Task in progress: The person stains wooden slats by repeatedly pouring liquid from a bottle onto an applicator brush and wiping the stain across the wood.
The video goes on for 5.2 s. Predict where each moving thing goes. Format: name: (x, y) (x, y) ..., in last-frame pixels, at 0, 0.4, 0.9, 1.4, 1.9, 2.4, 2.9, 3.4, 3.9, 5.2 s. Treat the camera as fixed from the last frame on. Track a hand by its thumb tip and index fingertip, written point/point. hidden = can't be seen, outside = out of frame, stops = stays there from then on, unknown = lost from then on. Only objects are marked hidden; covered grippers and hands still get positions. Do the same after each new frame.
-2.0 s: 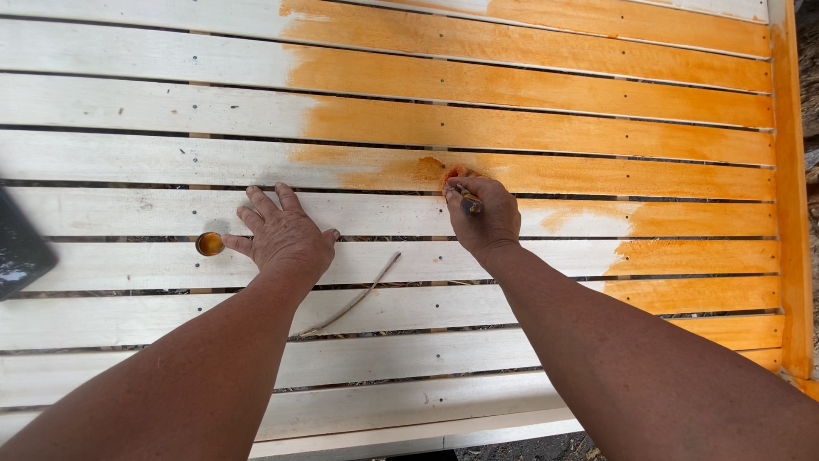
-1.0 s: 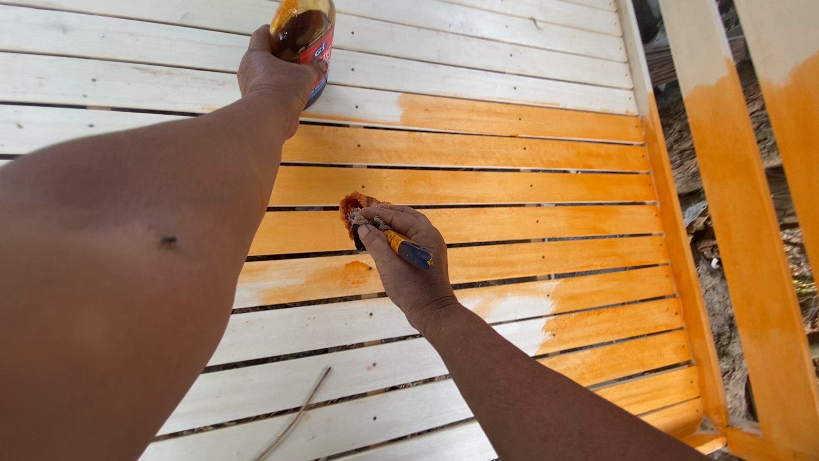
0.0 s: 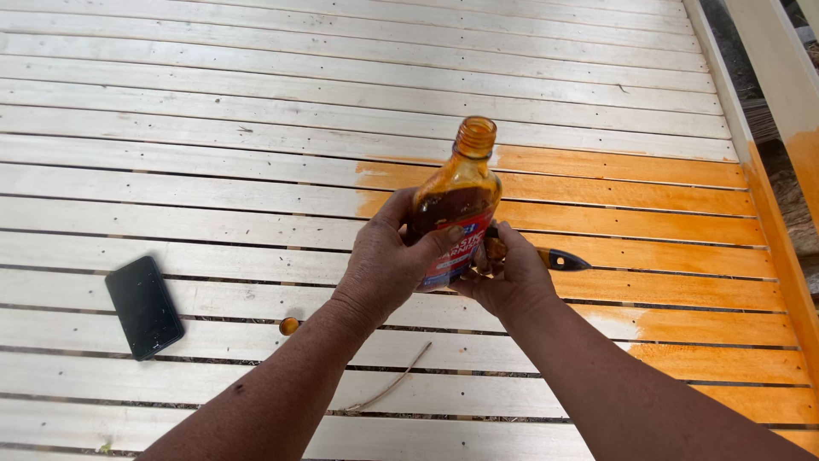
amber glass varnish bottle with red label: (450, 211) (385, 183) (377, 205) (373, 173) (380, 215) (375, 209) (373, 213) (358, 223) (338, 225) (339, 233)
paintbrush with stained applicator pad: (527, 256) (503, 207) (541, 191) (532, 199) (541, 171) (533, 165) (495, 161) (540, 265) (365, 303) (431, 259)
left hand: (462, 231)/(445, 203) (388, 212)/(376, 165) (366, 232)/(366, 183) (349, 196)/(378, 159) (384, 231)/(378, 179) (370, 234)/(372, 180) (370, 243)/(368, 206) (364, 251)/(340, 217) (343, 254)/(313, 220) (352, 259)/(328, 234)
right hand: (500, 226)/(476, 232) (478, 182)/(460, 196) (533, 155)/(520, 165) (520, 166)/(504, 177) (533, 135)/(514, 151) (521, 133)/(503, 146) (483, 129)/(461, 138) (527, 248)/(522, 253) (355, 312)/(349, 297) (421, 253)/(422, 248)

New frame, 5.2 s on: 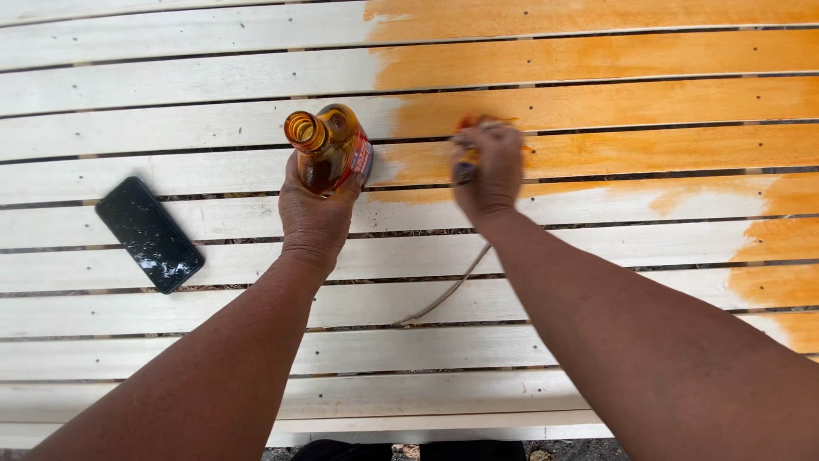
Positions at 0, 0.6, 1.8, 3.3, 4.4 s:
amber glass varnish bottle with red label: (328, 151) (327, 150) (339, 149) (366, 137) (389, 144)
paintbrush with stained applicator pad: (473, 151) (590, 136) (661, 165) (541, 221) (444, 250)
left hand: (361, 175)/(325, 142) (363, 172)/(332, 143) (380, 169)/(342, 136) (402, 177)/(357, 140) (421, 180)/(378, 140)
right hand: (459, 145)/(460, 138) (582, 120)/(576, 117) (645, 161)/(656, 151) (521, 218)/(522, 205) (438, 254)/(432, 237)

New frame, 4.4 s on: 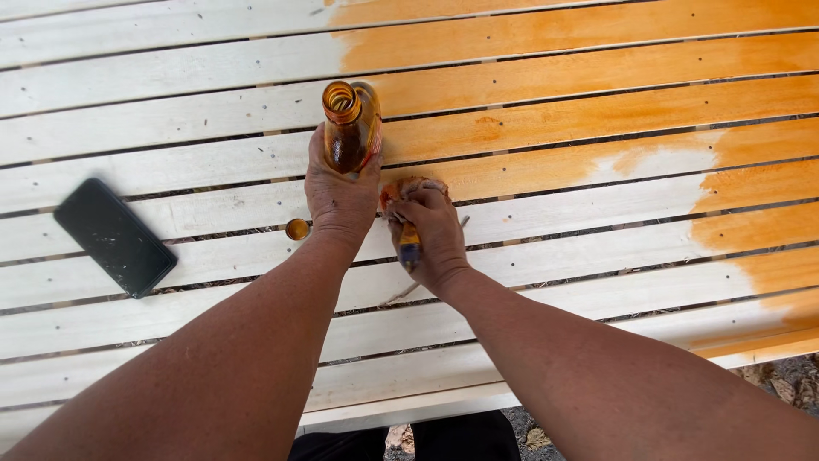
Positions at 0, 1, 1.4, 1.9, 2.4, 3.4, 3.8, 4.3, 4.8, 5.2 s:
amber glass varnish bottle with red label: (351, 128) (356, 131) (447, 123) (493, 126) (501, 130) (509, 121) stops
paintbrush with stained applicator pad: (408, 222) (586, 181) (515, 201) (697, 156) (657, 182) (491, 206) (400, 210) (307, 211) (304, 210) (296, 205)
black smartphone: (115, 237) (115, 237) (115, 237) (115, 237) (115, 237) (115, 237) (115, 237) (150, 238) (149, 223) (121, 198)
left hand: (379, 154)/(336, 118) (388, 157)/(348, 122) (475, 154)/(442, 120) (515, 156)/(488, 111) (521, 158)/(500, 119) (429, 175)/(401, 140) (217, 250)/(226, 252) (192, 271)/(210, 272) (163, 266)/(189, 263) (134, 244)/(164, 244)
right hand: (402, 226)/(395, 210) (568, 183)/(576, 163) (503, 208)/(500, 193) (680, 151)/(689, 146) (640, 180)/(644, 160) (478, 213)/(476, 201) (385, 220)/(388, 203) (293, 223)/(298, 209) (288, 220)/(294, 206) (282, 215)/(284, 203)

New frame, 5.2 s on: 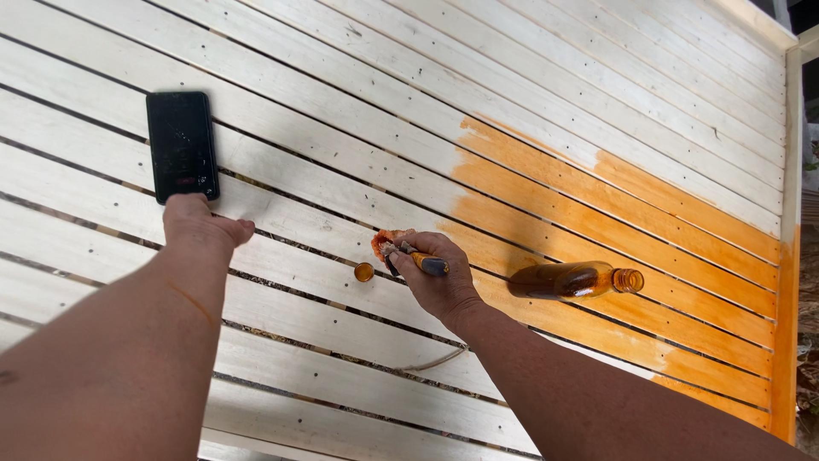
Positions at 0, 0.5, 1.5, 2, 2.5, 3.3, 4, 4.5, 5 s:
amber glass varnish bottle with red label: (571, 280) (571, 280) (571, 280) (571, 280) (568, 249) (541, 258) (584, 258) (566, 255) (557, 260)
paintbrush with stained applicator pad: (408, 255) (434, 265) (552, 322) (626, 357) (694, 362) (683, 345) (693, 344) (669, 353) (566, 333)
black smartphone: (182, 146) (223, 146) stops
left hand: (198, 202)/(212, 214) (224, 199)/(224, 198) (527, 275)/(506, 222) (597, 319)/(576, 236) (607, 295)/(597, 249) (572, 280)/(563, 272) (611, 307)/(601, 258) (607, 295)/(597, 259) (595, 300)/(588, 266)
right hand: (393, 257)/(395, 247) (417, 263)/(416, 252) (544, 316)/(539, 307) (620, 347)/(612, 345) (703, 334)/(671, 332) (691, 318)/(659, 316) (703, 317)/(670, 311) (651, 340)/(660, 330) (553, 332)/(558, 318)

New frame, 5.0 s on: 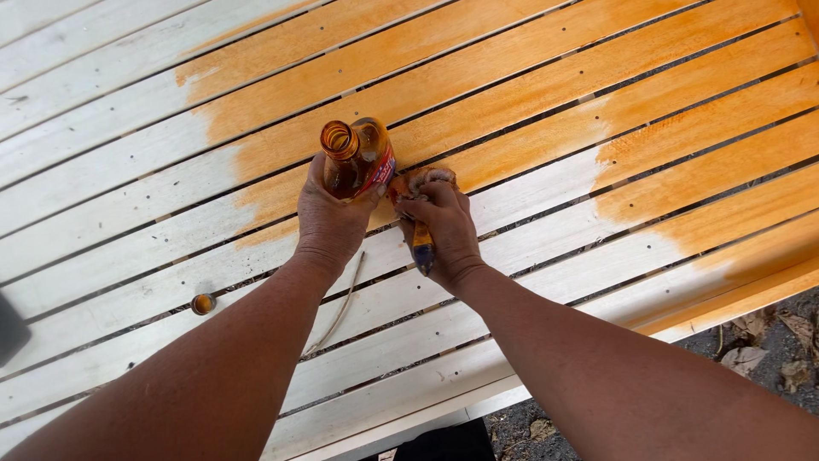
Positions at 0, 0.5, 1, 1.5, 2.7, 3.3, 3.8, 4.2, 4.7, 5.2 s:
amber glass varnish bottle with red label: (357, 159) (359, 168) (361, 166) (359, 170) (136, 259) (161, 259) (154, 264) (154, 264) (140, 276) (171, 262)
paintbrush with stained applicator pad: (422, 220) (634, 113) (630, 138) (577, 178) (331, 279) (359, 256) (374, 235) (324, 184) (321, 256) (421, 166)
left hand: (386, 186)/(357, 155) (389, 195)/(360, 160) (388, 194)/(360, 159) (385, 202)/(355, 156) (178, 280)/(133, 247) (201, 279)/(150, 246) (192, 284)/(143, 249) (193, 284)/(143, 251) (179, 289)/(139, 256) (206, 284)/(157, 249)
right hand: (408, 230)/(401, 214) (617, 104)/(617, 98) (610, 131)/(620, 120) (558, 168)/(550, 166) (320, 288)/(313, 277) (344, 260)/(336, 247) (360, 238)/(353, 231) (315, 192)/(315, 182) (309, 256)/(302, 252) (410, 183)/(420, 190)

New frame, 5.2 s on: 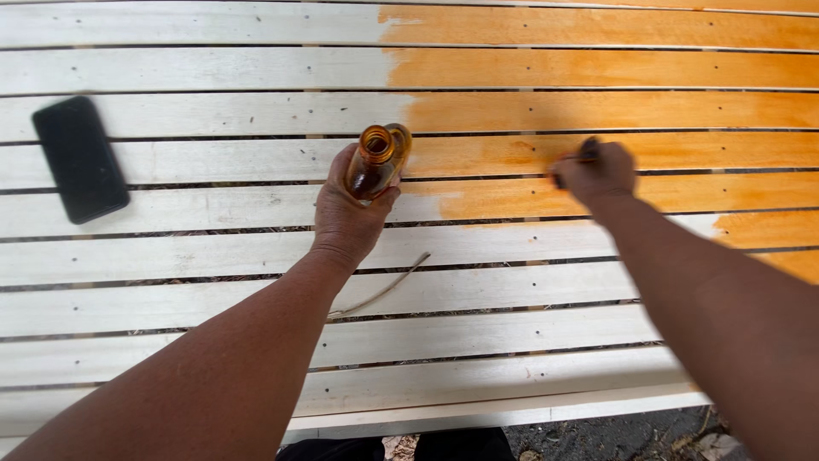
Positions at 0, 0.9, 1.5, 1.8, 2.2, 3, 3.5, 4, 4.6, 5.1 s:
amber glass varnish bottle with red label: (377, 161) (412, 143) (549, 178) (541, 174) (576, 151) (500, 140) (502, 136) (519, 137) (528, 141) (541, 139)
paintbrush with stained applicator pad: (578, 160) (516, 227) (696, 227) (706, 235) (740, 174) (694, 222) (518, 250) (548, 259) (574, 254) (727, 221)
left hand: (400, 191)/(368, 146) (434, 182)/(412, 144) (550, 205)/(546, 173) (553, 191)/(553, 174) (563, 196)/(559, 132) (515, 175)/(496, 125) (523, 168)/(492, 125) (533, 173)/(509, 126) (546, 173)/(521, 128) (554, 170)/(537, 129)
right hand: (559, 171)/(568, 180) (502, 222)/(501, 212) (726, 200)/(675, 200) (714, 193)/(676, 205) (775, 139)/(700, 142) (674, 211)/(678, 203) (510, 247)/(511, 239) (537, 245)/(549, 232) (562, 244)/(566, 239) (697, 211)/(705, 206)

